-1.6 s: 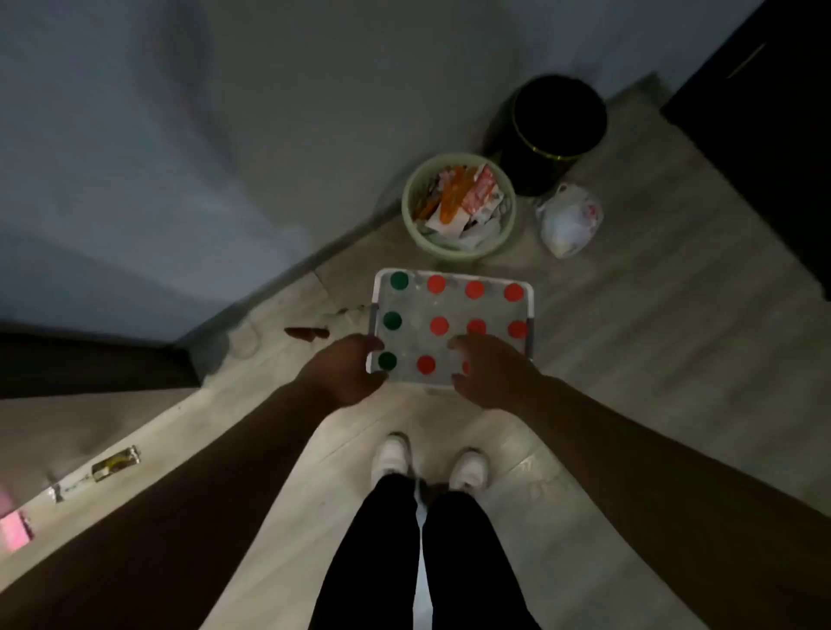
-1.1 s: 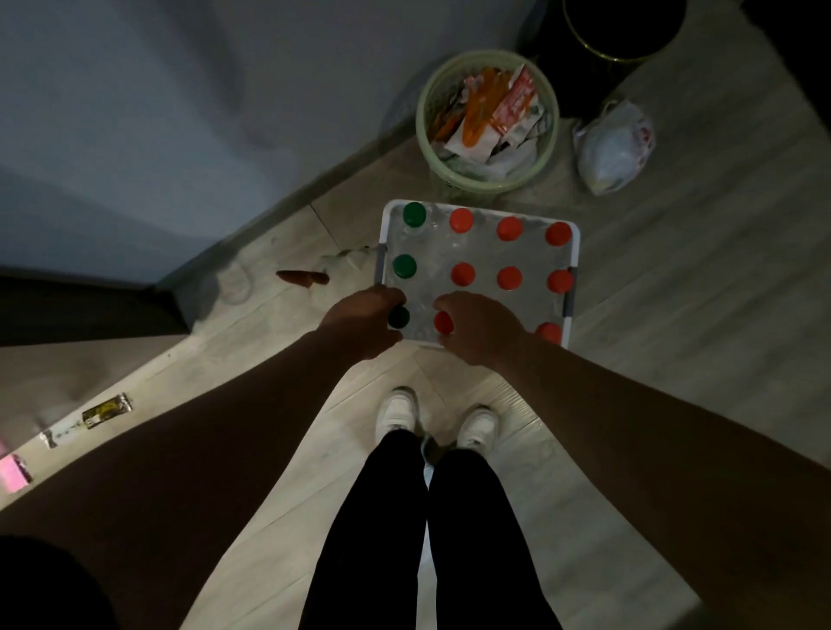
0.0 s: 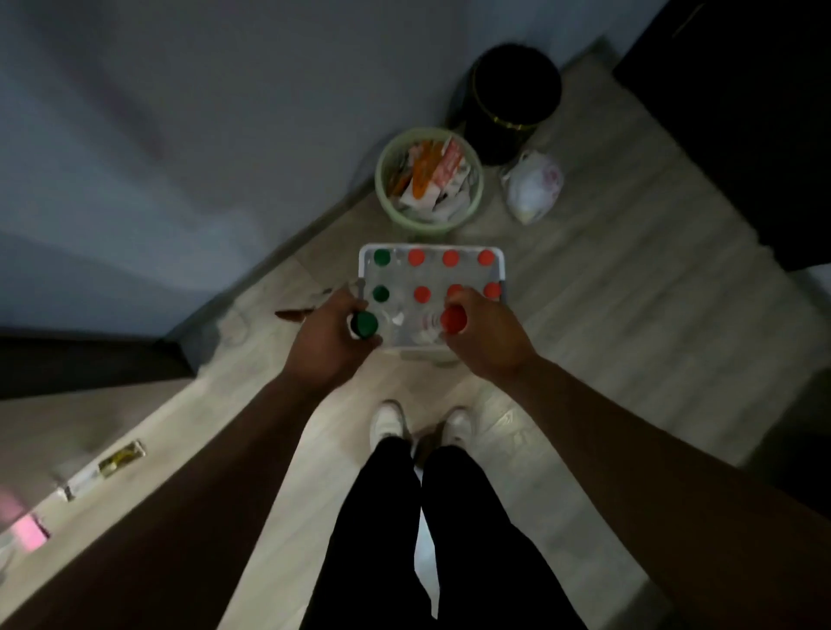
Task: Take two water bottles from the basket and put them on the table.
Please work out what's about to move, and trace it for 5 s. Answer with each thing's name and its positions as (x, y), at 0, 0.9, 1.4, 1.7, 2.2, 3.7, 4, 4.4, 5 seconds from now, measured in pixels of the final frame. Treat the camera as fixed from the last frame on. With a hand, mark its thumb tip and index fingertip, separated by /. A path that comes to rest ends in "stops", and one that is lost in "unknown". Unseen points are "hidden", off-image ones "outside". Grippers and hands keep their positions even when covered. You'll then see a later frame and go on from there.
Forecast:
green-capped water bottle: (373, 327) (190, 402) outside hidden hidden hidden hidden hidden hidden
red-capped water bottle: (444, 323) (479, 305) (498, 480) hidden hidden hidden hidden hidden hidden
left hand: (380, 338)/(364, 313) (196, 327)/(111, 275) unknown
right hand: (444, 328)/(449, 309) (462, 226)/(517, 143) (406, 371)/(391, 259) unknown

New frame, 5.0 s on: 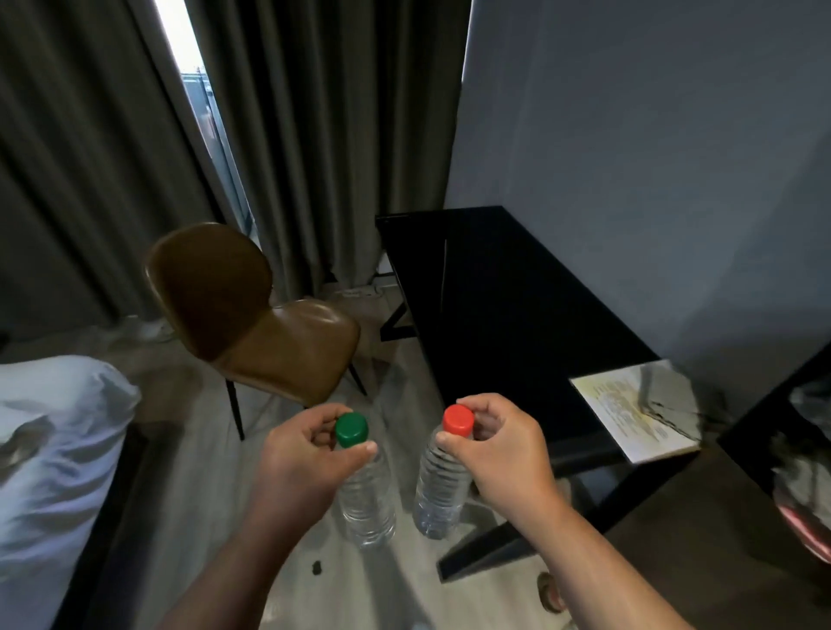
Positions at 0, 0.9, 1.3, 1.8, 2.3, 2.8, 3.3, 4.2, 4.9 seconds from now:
green-capped water bottle: (362, 485) (315, 236) (363, 215) (429, 190) (463, 190) (485, 198) (489, 216) (483, 239) (516, 240)
red-capped water bottle: (444, 475) (366, 252) (400, 231) (461, 214) (480, 208) (497, 218) (505, 235) (494, 258) (519, 258)
left hand: (377, 447)/(363, 423) (332, 240)/(328, 224) (376, 222)/(374, 203) (438, 200)/(440, 178) (474, 198)/(477, 181) (499, 203)/(503, 188) (508, 208)/(510, 195) (480, 254)/(493, 236) (508, 259)/(515, 245)
right hand: (435, 438)/(452, 412) (374, 245)/(383, 230) (408, 226)/(418, 212) (467, 215)/(477, 202) (488, 208)/(501, 199) (507, 214)/(520, 208) (515, 216)/(531, 211) (478, 259)/(500, 254) (501, 262)/(518, 257)

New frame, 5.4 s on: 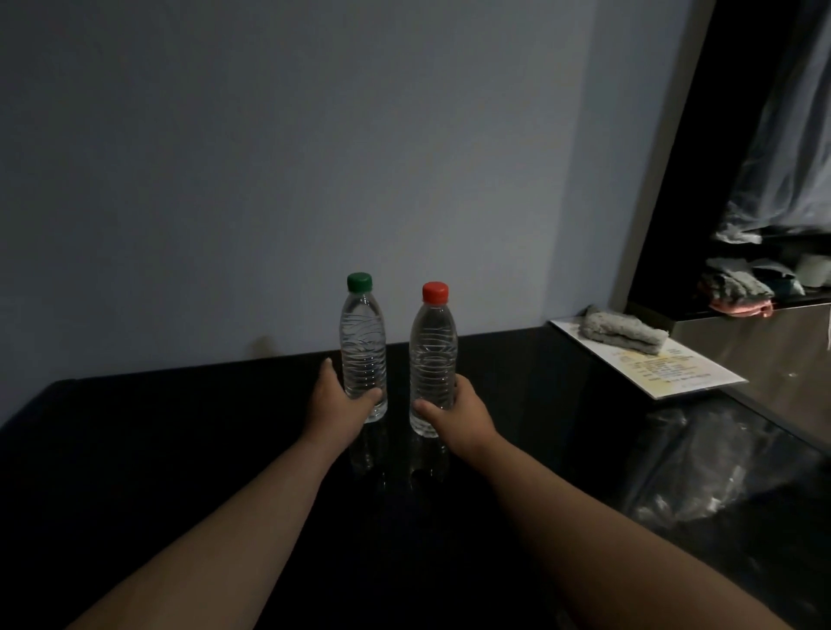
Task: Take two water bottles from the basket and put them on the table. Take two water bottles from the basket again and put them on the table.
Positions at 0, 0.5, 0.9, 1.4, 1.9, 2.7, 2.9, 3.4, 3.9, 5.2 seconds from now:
left hand: (380, 393)/(343, 364) (394, 556)/(378, 504) (405, 575)/(379, 505) (410, 565)/(375, 514) (438, 452)/(437, 442) outside/(827, 369) outside outside outside outside
right hand: (416, 406)/(434, 377) (472, 532)/(469, 502) (461, 556)/(470, 496) (466, 557)/(478, 515) (564, 468)/(557, 474) outside outside outside outside outside

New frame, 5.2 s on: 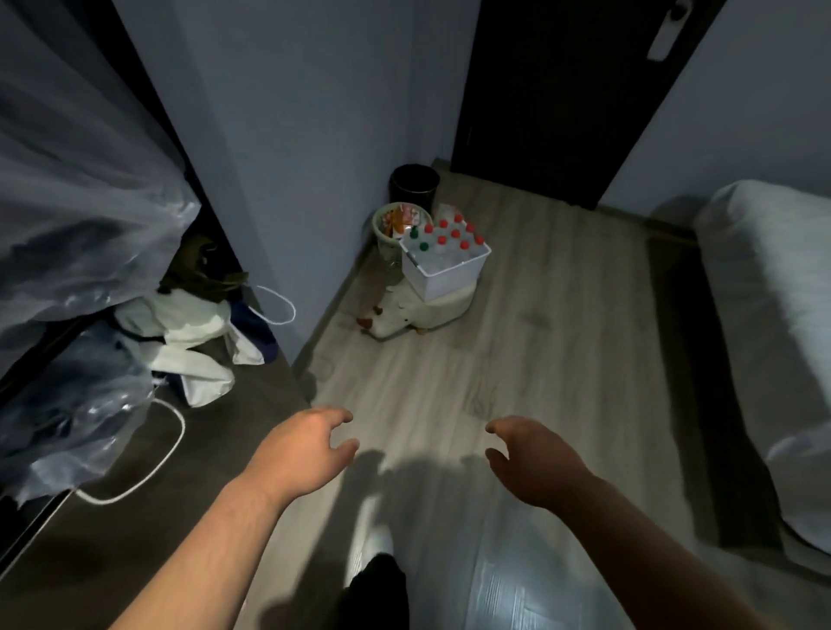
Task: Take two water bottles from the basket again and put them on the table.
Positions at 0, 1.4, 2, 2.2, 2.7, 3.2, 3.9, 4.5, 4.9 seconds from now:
green-capped water bottle: (423, 251) (423, 251) (423, 251) (423, 251) (425, 249) (424, 256) (424, 189) (427, 76) (443, 60)
red-capped water bottle: (441, 246) (441, 246) (441, 246) (441, 246) (441, 245) (442, 245) (453, 182) (456, 83) (461, 57)
left hand: (357, 438)/(353, 411) (453, 183)/(441, 189) (418, 190)/(410, 190) (419, 209)/(412, 210) (428, 242)/(423, 242) (425, 253)/(423, 249) (428, 186)/(423, 183) (421, 63)/(414, 50) (429, 25)/(419, 19)
right hand: (488, 445)/(486, 423) (519, 192)/(515, 190) (477, 195)/(474, 194) (460, 213)/(457, 213) (442, 246)/(441, 243) (442, 245)/(442, 240) (453, 181)/(449, 175) (453, 73)/(455, 61) (448, 35)/(449, 25)

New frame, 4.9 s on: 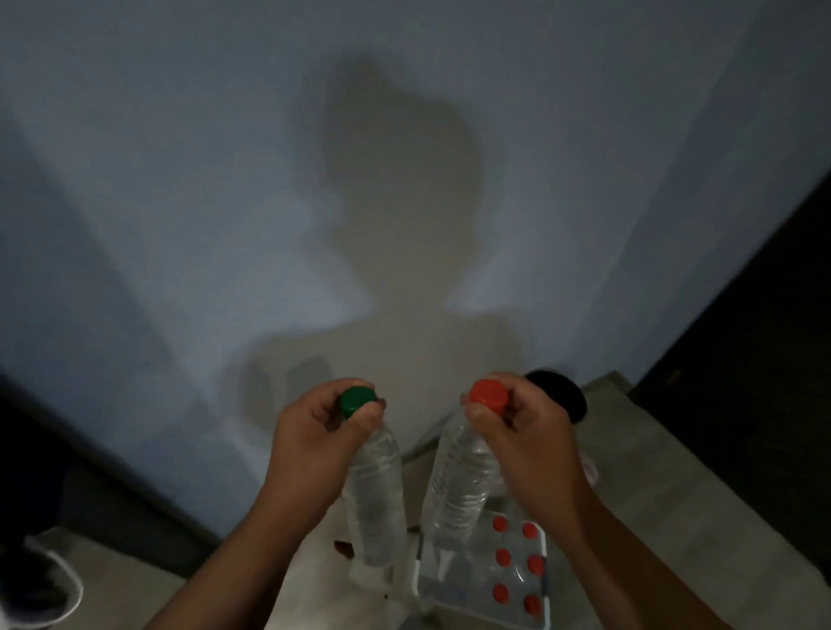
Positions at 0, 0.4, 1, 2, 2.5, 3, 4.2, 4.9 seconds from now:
green-capped water bottle: (373, 483) (368, 615) hidden hidden hidden hidden hidden hidden
red-capped water bottle: (464, 468) (490, 545) outside hidden hidden hidden hidden hidden
left hand: (384, 406)/(378, 383) (349, 523)/(326, 493) unknown
right hand: (465, 410)/(468, 400) (464, 476)/(453, 458) outside unknown

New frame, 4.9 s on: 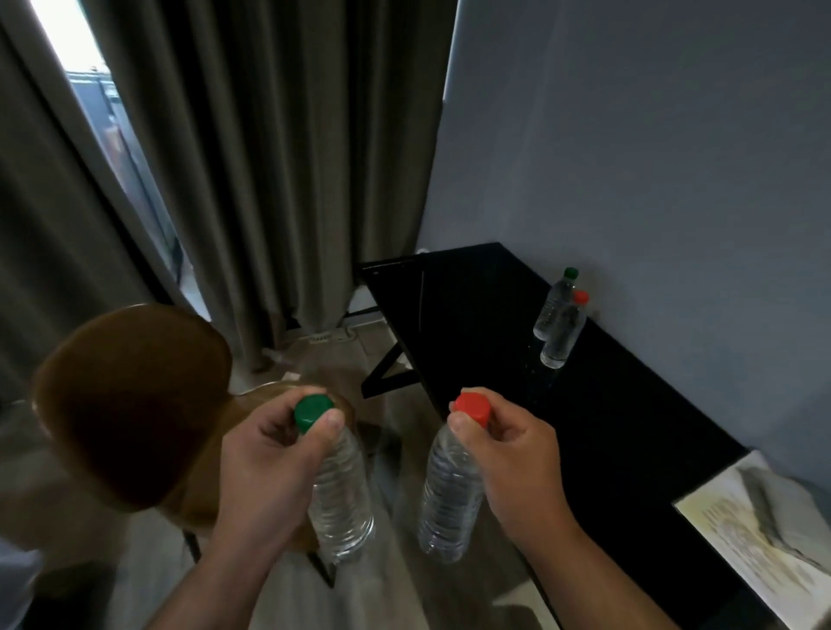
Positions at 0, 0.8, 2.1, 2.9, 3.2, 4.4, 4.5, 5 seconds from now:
green-capped water bottle: (335, 486) (440, 272) (527, 239) (462, 287) (455, 293) (511, 308) stops
red-capped water bottle: (454, 482) (499, 300) (553, 272) (484, 310) (471, 319) (522, 344) stops
left hand: (336, 414)/(337, 400) (442, 270)/(447, 259) (544, 268)/(550, 259) (496, 280)/(507, 279) (503, 289)/(499, 281) (516, 344)/(523, 328) (518, 344)/(525, 328) (452, 357)/(474, 347)
right hand: (450, 418)/(452, 412) (509, 291)/(511, 292) (575, 285)/(581, 283) (518, 299)/(518, 296) (506, 304)/(506, 301) (506, 358)/(537, 353) (511, 358)/(541, 353) (461, 376)/(492, 387)

